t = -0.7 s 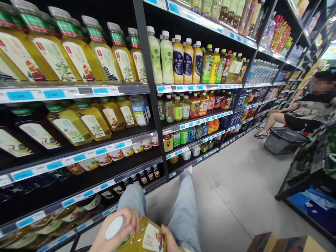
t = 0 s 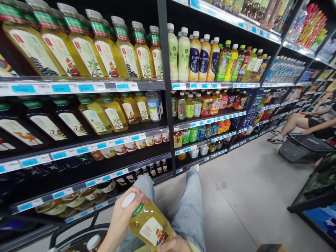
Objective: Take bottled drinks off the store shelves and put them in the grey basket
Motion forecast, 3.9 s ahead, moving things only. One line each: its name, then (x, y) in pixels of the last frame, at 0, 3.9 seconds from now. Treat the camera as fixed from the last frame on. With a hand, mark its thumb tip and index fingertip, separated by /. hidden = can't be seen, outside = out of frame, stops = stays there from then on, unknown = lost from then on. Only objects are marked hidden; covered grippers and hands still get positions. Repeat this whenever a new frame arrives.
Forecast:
yellow tea bottle with white cap: (149, 223) (146, 235)
left hand: (144, 192)/(139, 199) (137, 209)/(139, 213)
right hand: (157, 251)/(155, 250) (156, 223)/(143, 230)

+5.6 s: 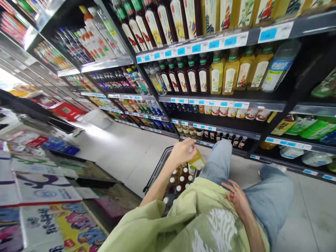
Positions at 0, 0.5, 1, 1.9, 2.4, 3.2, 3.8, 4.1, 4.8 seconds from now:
yellow tea bottle with white cap: (195, 157) (167, 159) (171, 156) (172, 154) stops
left hand: (194, 147)/(193, 149) (168, 159)/(165, 152) (171, 157)/(171, 153) (173, 147)/(170, 145) (206, 140)/(212, 136) (237, 103)/(239, 104) (236, 58)/(230, 52) (236, 53)/(232, 51) (239, 61)/(233, 68)
right hand: (232, 182)/(228, 180) (228, 184)/(227, 182) (226, 185)/(227, 185) (226, 179)/(225, 182) (242, 173)/(242, 172) (265, 169)/(266, 165) (255, 162)/(253, 159) (262, 167)/(261, 165) (268, 175)/(268, 172)

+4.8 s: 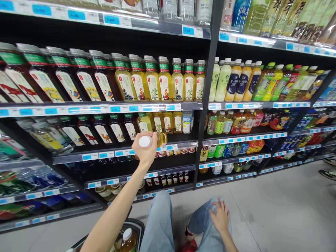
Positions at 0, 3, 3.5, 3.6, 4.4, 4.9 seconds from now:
yellow tea bottle with white cap: (156, 141) outside outside outside outside outside
left hand: (154, 132)/(151, 136) (141, 230)/(138, 237) (138, 223)/(135, 226) (141, 220)/(137, 225) (158, 228)/(152, 226) outside
right hand: (212, 208)/(212, 203) outside unknown

